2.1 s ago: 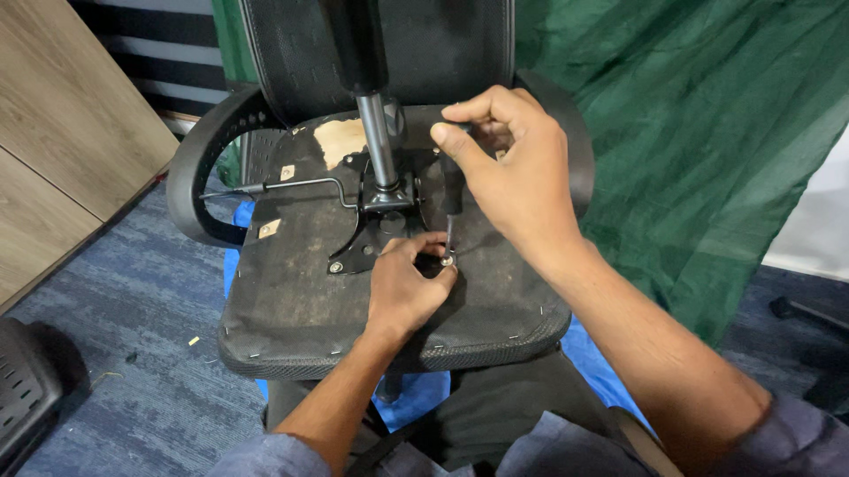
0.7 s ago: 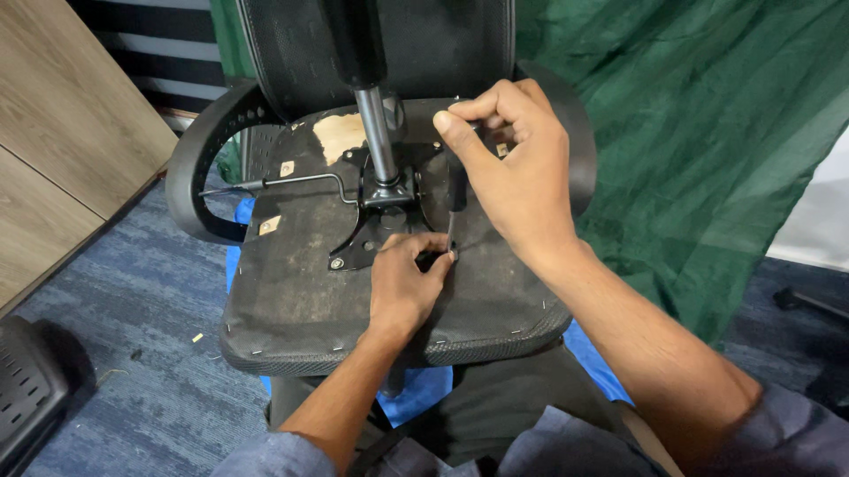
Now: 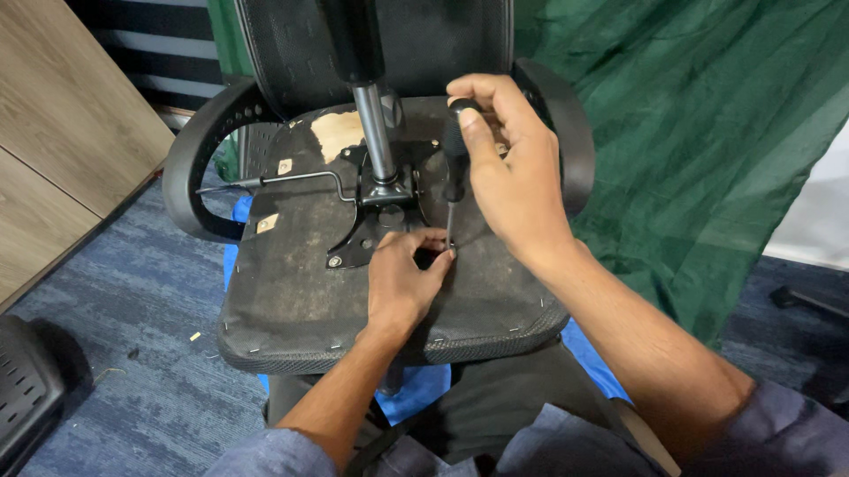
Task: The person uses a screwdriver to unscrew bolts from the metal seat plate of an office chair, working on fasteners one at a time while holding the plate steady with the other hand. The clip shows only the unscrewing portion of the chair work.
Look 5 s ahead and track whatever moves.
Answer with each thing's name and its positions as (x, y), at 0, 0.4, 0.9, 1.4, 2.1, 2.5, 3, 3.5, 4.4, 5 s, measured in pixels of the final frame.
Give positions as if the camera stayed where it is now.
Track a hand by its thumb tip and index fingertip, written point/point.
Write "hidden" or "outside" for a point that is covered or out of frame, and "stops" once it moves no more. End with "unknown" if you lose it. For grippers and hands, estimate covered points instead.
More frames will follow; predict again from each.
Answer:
right hand: (466, 120)/(458, 100) (463, 115)/(465, 92) (472, 103)/(469, 85) (469, 107)/(474, 86) (455, 108)/(455, 101) (470, 99)/(474, 84) (456, 105)/(466, 87) (468, 93)/(470, 77) (461, 106)/(472, 87) (472, 90)/(469, 80)

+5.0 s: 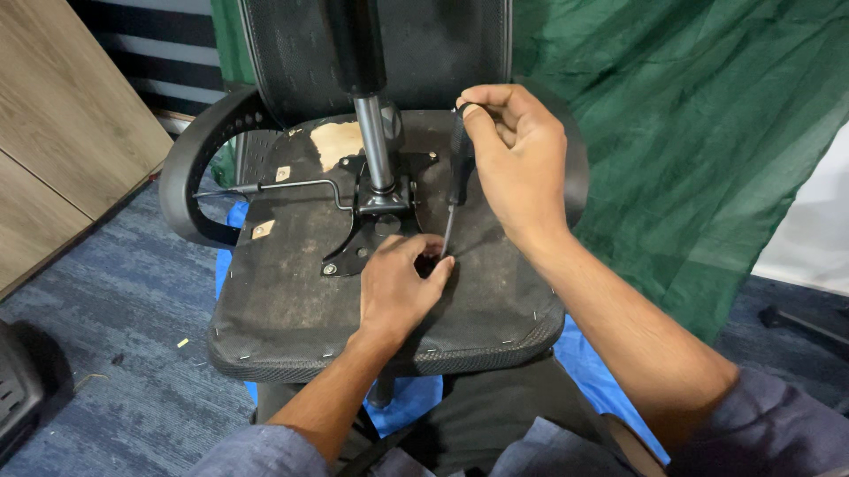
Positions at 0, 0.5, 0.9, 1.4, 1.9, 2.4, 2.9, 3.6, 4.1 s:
right hand: (468, 103)/(465, 93) (475, 105)/(463, 96) (465, 114)/(479, 92) (461, 115)/(472, 92) (441, 124)/(464, 111) (450, 116)/(461, 120) (443, 111)/(452, 116) (467, 102)/(457, 97) (464, 110)/(453, 101)

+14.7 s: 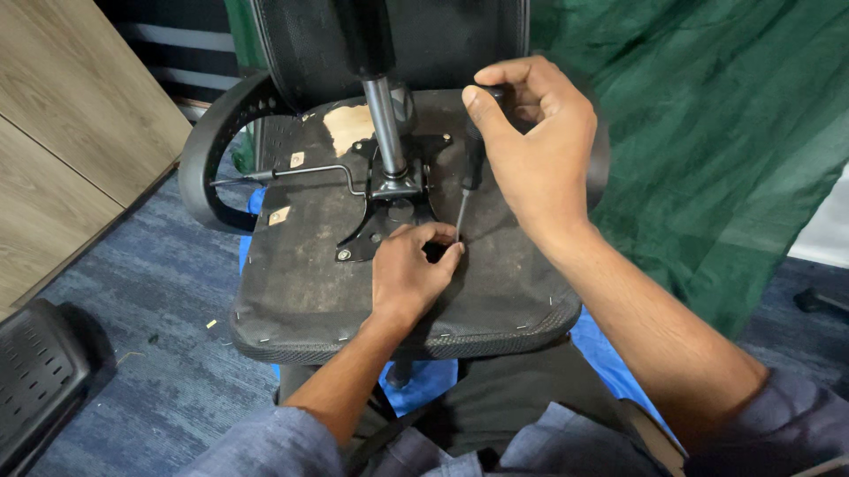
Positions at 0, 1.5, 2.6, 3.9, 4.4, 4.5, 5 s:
right hand: (470, 90)/(481, 81) (458, 107)/(475, 98) (455, 104)/(466, 88) (475, 89)/(464, 79) (458, 92)/(464, 80) (473, 92)/(473, 64) (479, 94)/(476, 70)

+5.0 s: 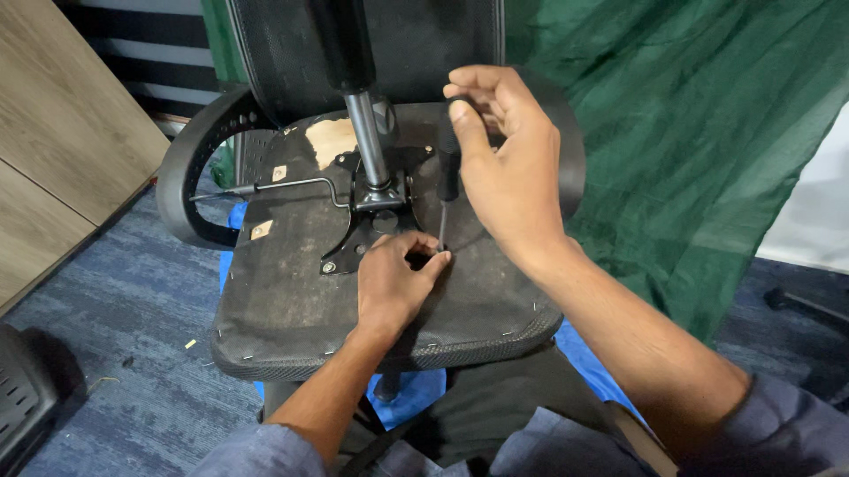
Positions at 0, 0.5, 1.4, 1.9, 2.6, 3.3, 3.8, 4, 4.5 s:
right hand: (460, 108)/(457, 85) (448, 118)/(449, 89) (438, 119)/(454, 101) (447, 118)/(444, 95) (432, 129)/(454, 112) (450, 136)/(446, 107) (442, 132)/(438, 106) (436, 135)/(443, 118) (434, 126)/(437, 107)

